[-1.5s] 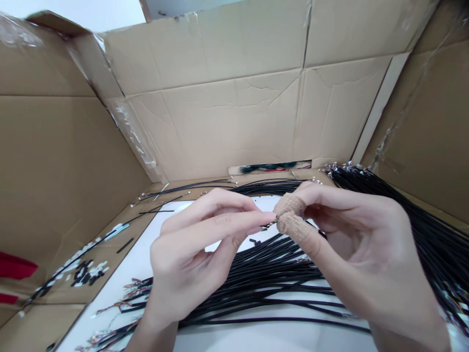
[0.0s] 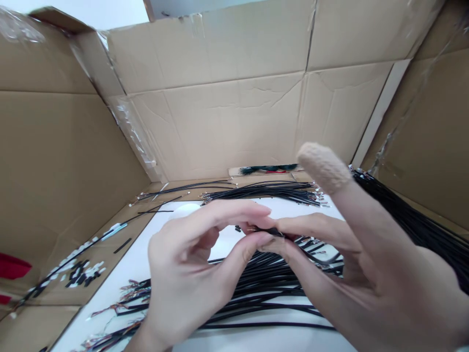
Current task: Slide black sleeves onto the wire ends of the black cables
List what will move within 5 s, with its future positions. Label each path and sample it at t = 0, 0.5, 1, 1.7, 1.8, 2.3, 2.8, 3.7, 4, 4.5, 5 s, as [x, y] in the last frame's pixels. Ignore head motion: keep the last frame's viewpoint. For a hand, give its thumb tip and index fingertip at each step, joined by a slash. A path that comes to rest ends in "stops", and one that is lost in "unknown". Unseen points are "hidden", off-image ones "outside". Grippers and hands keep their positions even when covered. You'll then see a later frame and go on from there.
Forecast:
black cable with colored wire ends: [289, 238] [284, 235] [268, 224] [262, 209] [263, 208] [279, 207] [340, 238] [319, 227] [291, 214] [281, 213] [280, 217]
short black sleeve: [270, 232] [272, 229] [262, 221] [262, 209] [263, 208] hidden hidden hidden hidden hidden hidden
left hand: [265, 231]/[273, 211] [270, 228]/[270, 224] [254, 212]/[262, 214] [258, 212]/[263, 211] [256, 212]/[263, 213] [259, 227]/[256, 225] [259, 213]/[256, 211] [255, 224]/[294, 213] [261, 224]/[295, 215] [261, 225]/[283, 214] [262, 230]/[279, 222]
right hand: [286, 238]/[272, 179] [276, 231]/[270, 204] [261, 229]/[262, 232] [261, 215]/[258, 220] [264, 214]/[259, 221] [287, 212]/[276, 217] [292, 218]/[282, 217] [287, 225]/[291, 233] [280, 224]/[271, 224] [275, 222]/[271, 212] [280, 220]/[284, 229]

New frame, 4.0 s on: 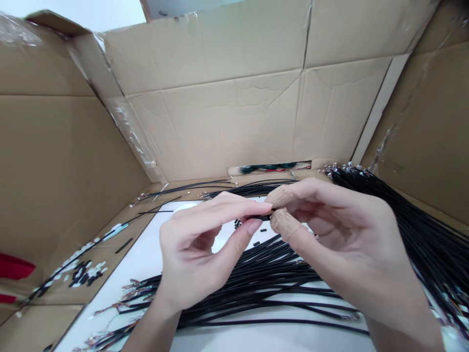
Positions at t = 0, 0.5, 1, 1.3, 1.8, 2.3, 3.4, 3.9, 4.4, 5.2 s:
black cable with colored wire ends: [282, 212] [272, 211] [272, 215] [269, 217] [295, 228] [300, 229] [278, 227] [275, 230] [267, 229] [253, 202]
short black sleeve: hidden hidden hidden hidden hidden hidden [268, 227] [269, 225] [247, 208] [227, 195]
black sleeve: [262, 217] [260, 217] [257, 222] [250, 218] [248, 221] [250, 227] [252, 230] [249, 217] [221, 193] [196, 189]
left hand: [254, 222]/[284, 213] [255, 224]/[273, 213] [256, 228]/[269, 220] [260, 226]/[260, 214] [260, 231]/[255, 209] [262, 230]/[252, 191] [261, 232]/[263, 226] [265, 224]/[264, 214] [245, 199]/[235, 194] [219, 193]/[209, 191]
right hand: [273, 222]/[262, 223] [267, 220]/[260, 210] [272, 218]/[275, 227] [274, 222]/[276, 231] [276, 227]/[274, 233] [277, 230]/[261, 230] [295, 245]/[258, 202] [286, 232]/[260, 170] [258, 247]/[249, 206] [275, 210]/[260, 211]

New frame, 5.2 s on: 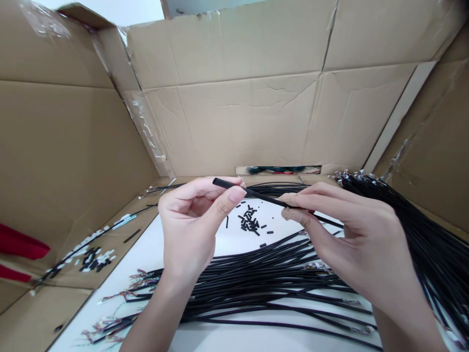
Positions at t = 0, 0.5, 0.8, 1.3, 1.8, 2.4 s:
black cable with colored wire ends: [277, 201] [281, 208] [283, 206] [286, 206] [284, 205] [324, 225]
short black sleeve: [250, 193] [254, 200] [262, 199] [261, 198] [261, 198] [284, 208]
black sleeve: [224, 184] [226, 184] [236, 188] [236, 189] [237, 188] [259, 199]
left hand: [246, 189]/[236, 187] [250, 193]/[243, 194] [264, 193]/[255, 200] [246, 186]/[256, 173] [255, 184]/[253, 193] [279, 201]/[283, 203]
right hand: [296, 211]/[281, 211] [296, 217]/[290, 221] [310, 210]/[305, 231] [310, 206]/[299, 216] [308, 207]/[303, 229] [301, 213]/[290, 213]

